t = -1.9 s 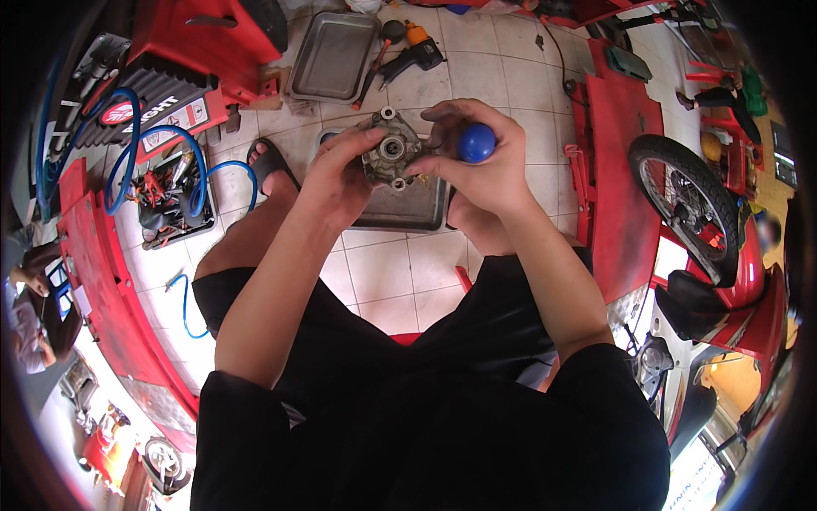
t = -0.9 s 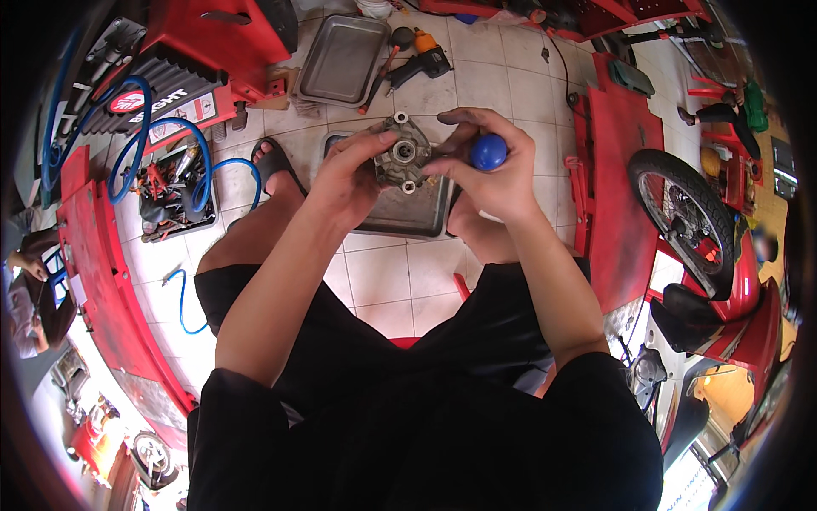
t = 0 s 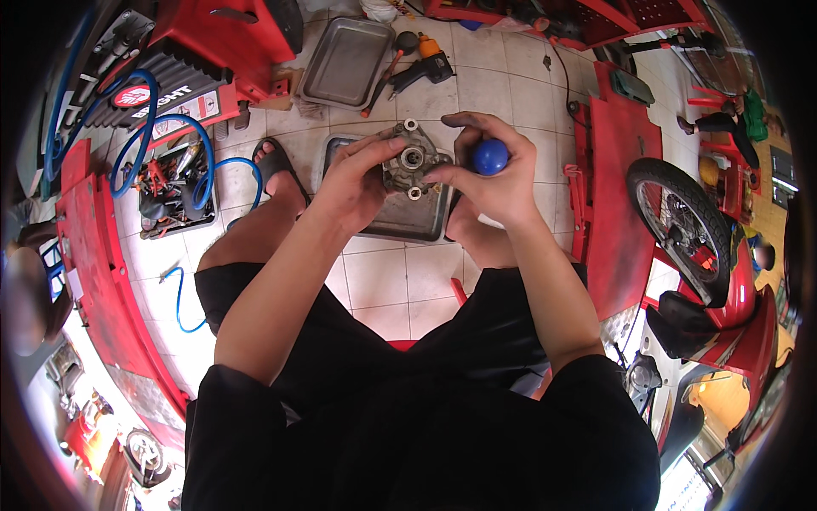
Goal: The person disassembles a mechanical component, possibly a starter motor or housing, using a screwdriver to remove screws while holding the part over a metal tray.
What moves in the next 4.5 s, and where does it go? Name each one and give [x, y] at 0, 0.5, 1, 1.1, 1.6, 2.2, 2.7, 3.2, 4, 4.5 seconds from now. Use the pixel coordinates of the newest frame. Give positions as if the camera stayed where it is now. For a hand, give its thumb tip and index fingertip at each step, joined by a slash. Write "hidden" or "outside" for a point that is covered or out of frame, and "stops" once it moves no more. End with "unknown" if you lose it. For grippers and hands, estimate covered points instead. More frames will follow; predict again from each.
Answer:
gray metal motor housing: [412, 160] [409, 157] [414, 162] [414, 162] [411, 160] [409, 158] [408, 158] [406, 156] [393, 161] [390, 162]
long blue-handled screwdriver: [488, 158] [492, 162] [483, 163] [495, 166] [490, 158] [491, 164] [489, 163] [504, 154] [546, 157] [541, 157]
left hand: [394, 140]/[409, 137] [390, 138]/[407, 135] [397, 142]/[411, 137] [397, 142]/[411, 137] [396, 140]/[412, 137] [391, 138]/[408, 135] [391, 138]/[406, 134] [390, 136]/[404, 131] [386, 142]/[386, 146] [384, 144]/[384, 146]
right hand: [442, 167]/[449, 120] [444, 166]/[450, 122] [443, 171]/[443, 127] [446, 171]/[446, 126] [442, 172]/[445, 122] [441, 172]/[446, 124] [441, 175]/[436, 134] [462, 155]/[469, 131] [680, 177]/[638, 159] [675, 168]/[633, 154]

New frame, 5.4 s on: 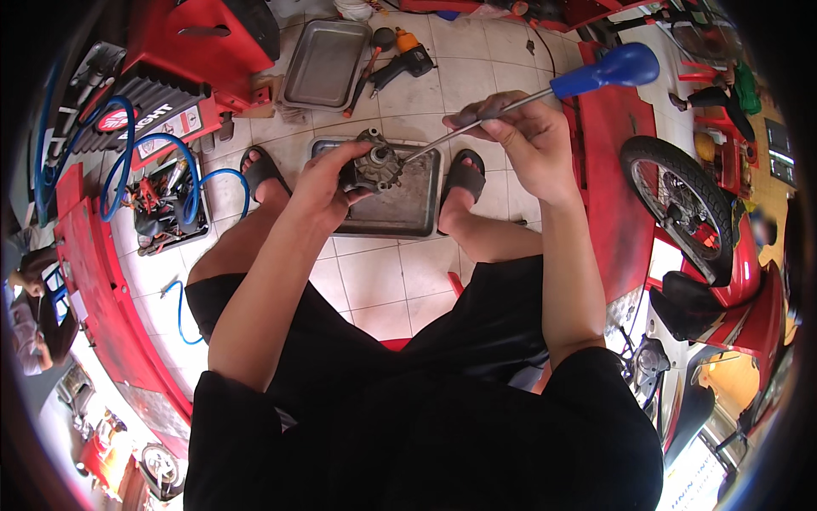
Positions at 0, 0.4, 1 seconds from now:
right hand: [488, 123]/[479, 116] [467, 123]/[471, 120] [449, 132]/[463, 128]

